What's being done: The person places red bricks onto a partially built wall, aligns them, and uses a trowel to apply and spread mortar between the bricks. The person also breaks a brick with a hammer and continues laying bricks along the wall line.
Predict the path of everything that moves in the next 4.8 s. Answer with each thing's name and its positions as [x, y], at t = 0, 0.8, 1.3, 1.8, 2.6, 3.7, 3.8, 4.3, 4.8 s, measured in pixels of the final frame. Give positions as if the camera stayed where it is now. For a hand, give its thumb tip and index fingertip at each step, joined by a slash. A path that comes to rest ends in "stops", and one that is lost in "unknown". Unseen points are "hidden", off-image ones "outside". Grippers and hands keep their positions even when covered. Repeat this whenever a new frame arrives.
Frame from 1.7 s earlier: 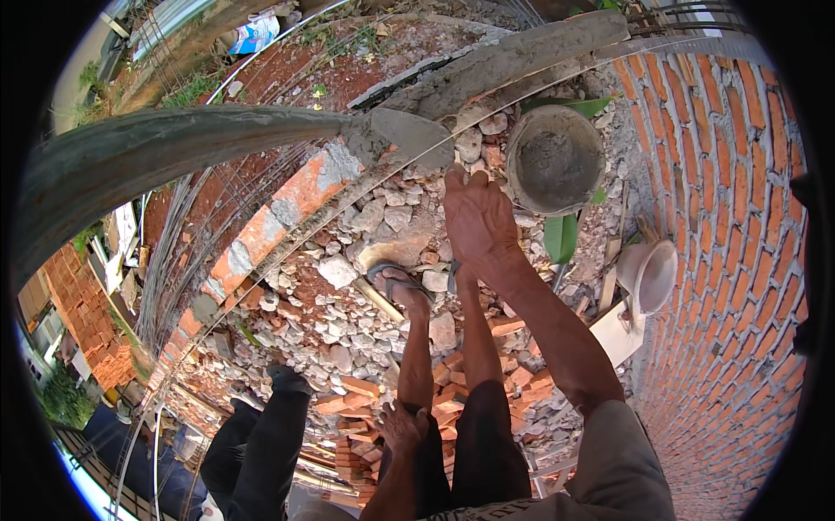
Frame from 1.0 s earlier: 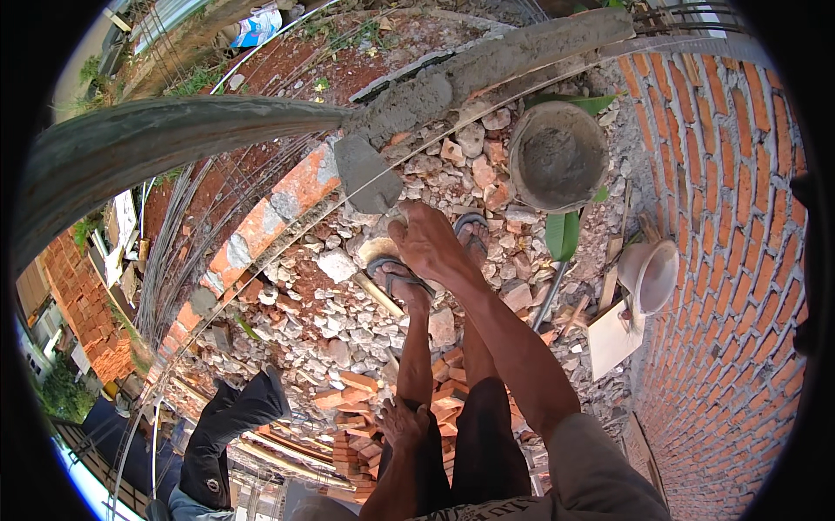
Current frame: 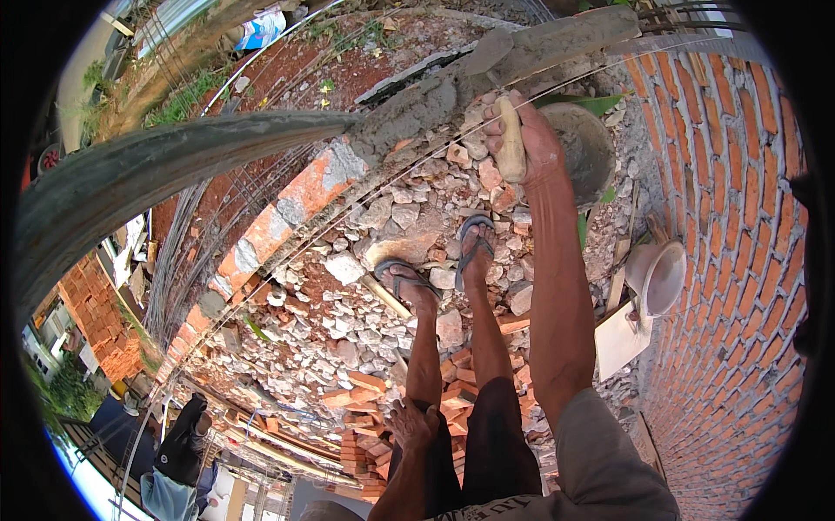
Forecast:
steel trowel with wooden handle: [496, 72] [382, 176] [465, 166] [613, 184] [386, 227] [512, 385] [500, 405] [500, 373] [516, 348]
left hand: [434, 408]/[406, 402] [431, 414]/[401, 403] [431, 409]/[403, 401] [428, 406]/[399, 397] [420, 392]/[395, 384] [339, 364]/[330, 368] [322, 362]/[318, 371] [317, 360]/[302, 359] [336, 344]/[325, 344]
right hand: [514, 91]/[491, 98] [405, 211]/[414, 200] [466, 214]/[470, 199] [600, 239]/[613, 225] [433, 253]/[434, 226] [495, 397]/[499, 395] [484, 412]/[486, 413] [477, 370]/[478, 381] [497, 354]/[497, 368]

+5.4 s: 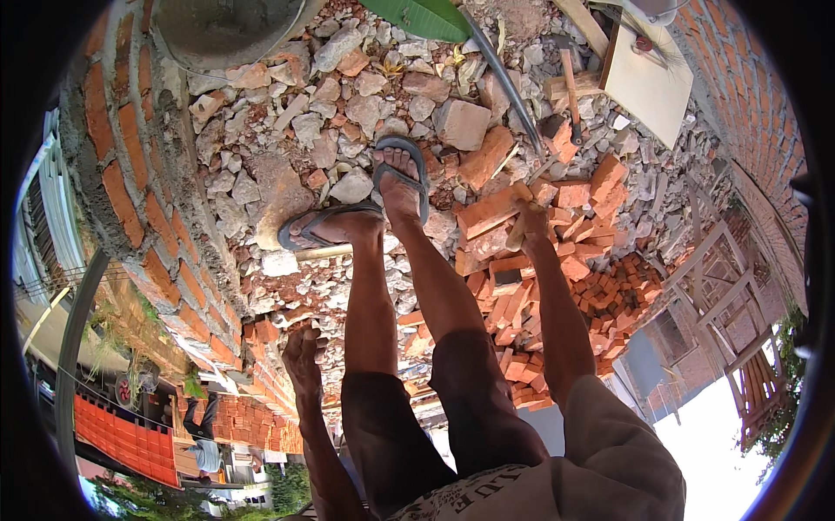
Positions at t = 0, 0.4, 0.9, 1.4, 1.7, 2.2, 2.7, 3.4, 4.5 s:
steel trowel with wooden handle: [532, 185] [493, 115] [482, 246] [441, 276] [441, 278] [433, 283] [436, 282] [437, 278] [203, 148]
whole smooth red brick: [493, 210] [474, 256] [267, 240] [109, 201] [113, 197] [114, 197] [116, 192] [112, 202] [110, 213]
left hand: [306, 329]/[315, 327] [439, 326]/[384, 220] [307, 290]/[202, 250] [109, 197]/[72, 219] [114, 193]/[80, 214] [111, 190]/[83, 214] [111, 180]/[84, 208] [113, 193]/[80, 216] [135, 246]/[111, 274]
right hand: [513, 198]/[518, 202] [532, 246]/[502, 154] [460, 272]/[458, 230] [464, 335]/[470, 307] [461, 339]/[469, 308] [450, 341]/[462, 316] [449, 335]/[465, 310] [451, 333]/[465, 308] [267, 230]/[258, 172]

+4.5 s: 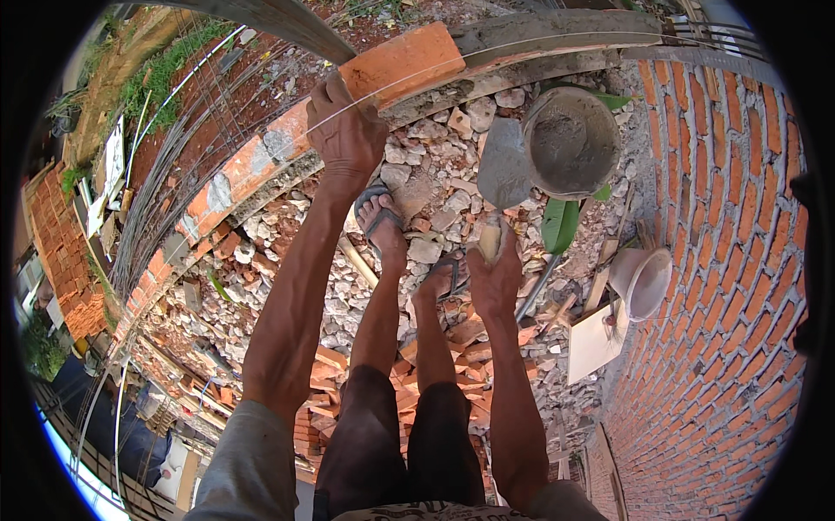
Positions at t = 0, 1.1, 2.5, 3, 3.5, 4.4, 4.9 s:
steel trowel with wooden handle: [501, 182] [481, 364] [514, 320] [539, 261] [527, 190] [513, 177] [464, 180]
whole smooth red brick: [401, 68] [486, 205] [501, 221] stops
rough broken red brick: hidden [441, 349] [451, 326] [449, 229] [422, 170] stops
left hand: [375, 107]/[332, 73] [469, 216]/[506, 190] [485, 333]/[476, 313] [457, 255]/[456, 218] [416, 185]/[412, 164] stops
right hand: [473, 250]/[497, 226] [462, 369]/[460, 373] [495, 341]/[484, 329] [497, 307]/[517, 297] [476, 251]/[497, 244] [449, 215]/[466, 213] [433, 220]/[449, 218]

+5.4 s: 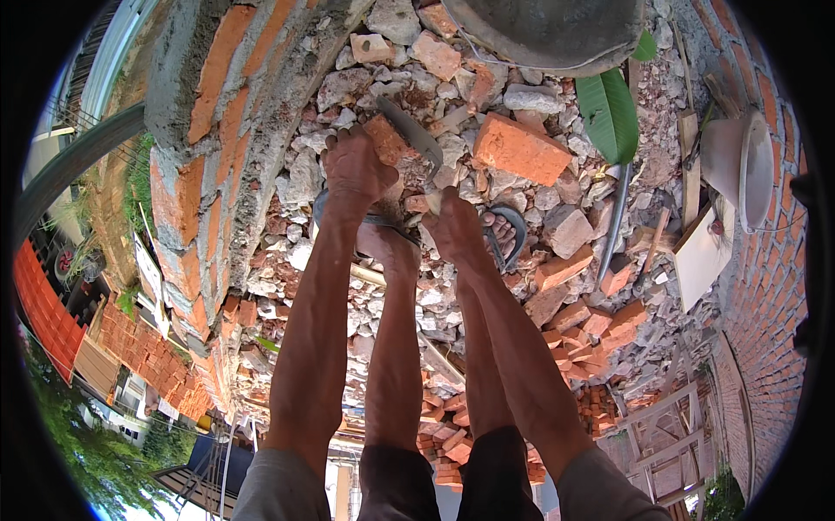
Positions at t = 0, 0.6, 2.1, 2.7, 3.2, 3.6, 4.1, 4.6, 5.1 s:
steel trowel with wooden handle: [420, 146] [480, 125] [433, 103] [499, 215] [505, 226] [493, 229] [413, 121] [275, 38] [163, 89]
rough broken red brick: [384, 139] [377, 156] [278, 210] [122, 97] [139, 104] [141, 106] [111, 135] [144, 107] [149, 106]
left hand: [377, 169]/[359, 142] [380, 178]/[361, 149] [338, 232]/[326, 159] [200, 69]/[129, 63] [203, 77]/[142, 76] [197, 77]/[145, 77] [195, 121]/[139, 126] [179, 117]/[176, 118] [181, 119]/[183, 116]
right hand: [424, 215]/[439, 200] [452, 225]/[473, 212] [411, 232]/[425, 207] [502, 290]/[506, 278] [515, 297]/[525, 282] [508, 298]/[513, 287] [453, 271]/[469, 227] [338, 228]/[352, 129] [259, 224]/[229, 119]

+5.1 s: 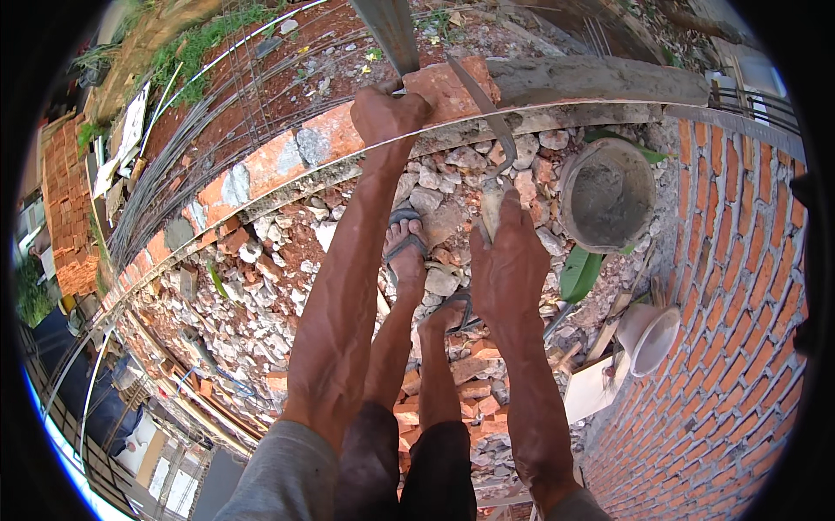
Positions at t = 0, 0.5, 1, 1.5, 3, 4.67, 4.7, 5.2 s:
steel trowel with wooden handle: [493, 120] [490, 131] [515, 342] [464, 349] [479, 324] [503, 357] [498, 369] [477, 359]
whole smooth red brick: [523, 265] [523, 265] [523, 265] [514, 265] [535, 68] [487, 41] [481, 36] outside
left hand: [419, 99]/[406, 89] [410, 96]/[400, 87] [460, 218]/[458, 188] [507, 273]/[523, 255] [532, 90]/[523, 44] [474, 52]/[469, 36] [465, 42]/[461, 26] outside
right hand: [478, 229]/[516, 186] [461, 244]/[502, 205] [479, 360]/[481, 362] [432, 368]/[434, 366] [446, 358]/[452, 345] [476, 359]/[475, 360] [476, 363]/[472, 366] [468, 339]/[458, 350]

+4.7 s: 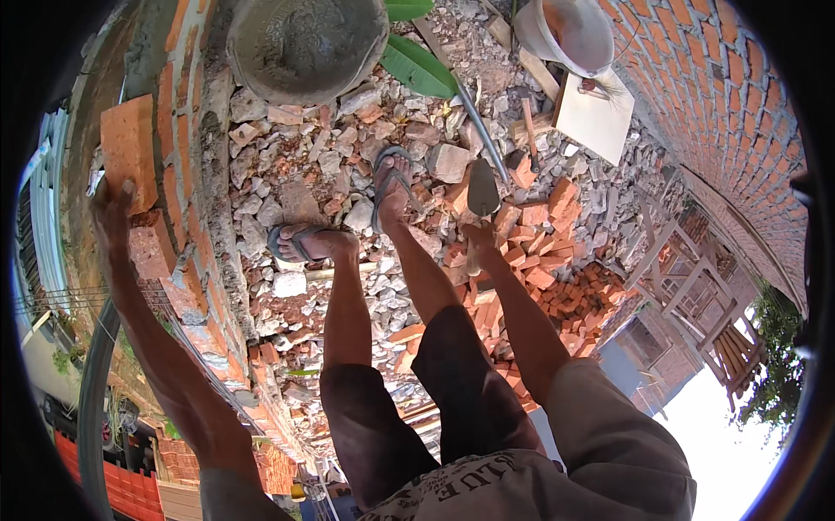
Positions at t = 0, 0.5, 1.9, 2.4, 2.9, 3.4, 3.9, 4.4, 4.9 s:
steel trowel with wooden handle: [481, 201] [479, 195] [424, 198] [319, 94] outside [148, 9] [148, 33] [473, 238] [507, 273]
whole smooth red brick: [129, 154] [93, 178] [123, 171] stops
whole red brick: [459, 195] [466, 182] [145, 23] [150, 25] [148, 27] [147, 25] [148, 26] [131, 42] [143, 32]
whole red brick: hidden hidden hidden hidden hidden hidden hidden [501, 260] [484, 278]
left hand: [128, 184]/[120, 175] [88, 215]/[82, 202] [172, 40]/[126, 39] [162, 39]/[135, 35] [153, 48]/[137, 50] [143, 49]/[138, 50] [145, 61]/[137, 55] [129, 68]/[96, 78] [226, 179]/[233, 154]
right hand: [456, 223]/[464, 221] [450, 195]/[460, 205] [418, 252]/[426, 251] [329, 184]/[341, 151] [256, 71]/[264, 20] [187, 67]/[190, 15] [195, 88]/[191, 35] [450, 263]/[453, 270] [481, 282]/[485, 291]

